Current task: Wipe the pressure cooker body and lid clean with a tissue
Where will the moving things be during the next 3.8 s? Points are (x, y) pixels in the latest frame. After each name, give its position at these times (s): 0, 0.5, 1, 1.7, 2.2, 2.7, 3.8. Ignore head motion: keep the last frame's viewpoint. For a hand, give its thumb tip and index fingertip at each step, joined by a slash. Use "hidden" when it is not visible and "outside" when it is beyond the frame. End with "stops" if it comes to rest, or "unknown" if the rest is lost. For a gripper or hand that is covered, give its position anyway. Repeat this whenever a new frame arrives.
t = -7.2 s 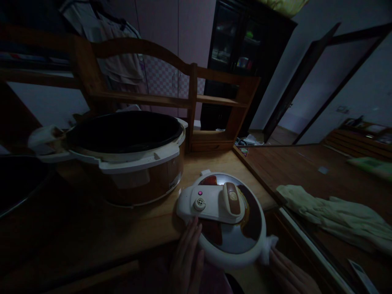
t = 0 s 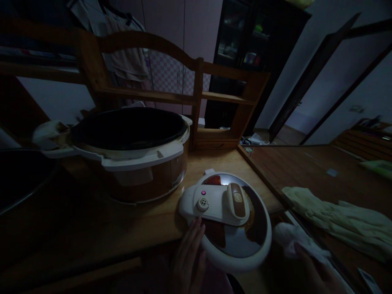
white tissue: (295, 240) (271, 217) (260, 191) (230, 170) (216, 169) (217, 171) (237, 174)
right hand: (297, 249)/(295, 244) (266, 230)/(264, 216) (262, 198)/(257, 199) (232, 172)/(231, 173) (221, 172)/(218, 176) (222, 173)/(217, 178) (241, 178)/(235, 180)

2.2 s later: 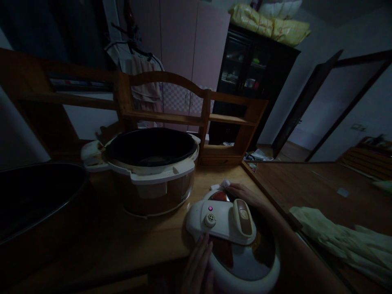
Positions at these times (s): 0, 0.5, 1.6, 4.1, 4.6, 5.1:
white tissue: (222, 185) (223, 187) (242, 191) hidden hidden (245, 281)
right hand: (227, 188)/(224, 192) (228, 189)/(223, 194) (247, 195)/(241, 197) unknown

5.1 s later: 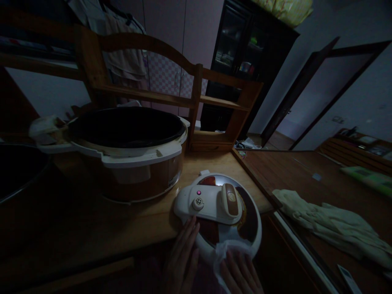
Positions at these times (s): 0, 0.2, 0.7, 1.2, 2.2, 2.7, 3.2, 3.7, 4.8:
white tissue: (229, 255) (222, 251) (204, 229) (194, 219) (236, 205) (258, 198) (225, 193) (227, 199) (229, 213)
left hand: (191, 250)/(198, 227) (191, 251)/(196, 227) (189, 261)/(188, 229) (185, 255)/(182, 227) (183, 250)/(182, 226) (186, 249)/(188, 226) stops
right hand: (233, 280)/(223, 264) (225, 286)/(213, 262) (202, 265)/(189, 248) (182, 259)/(177, 237) unknown

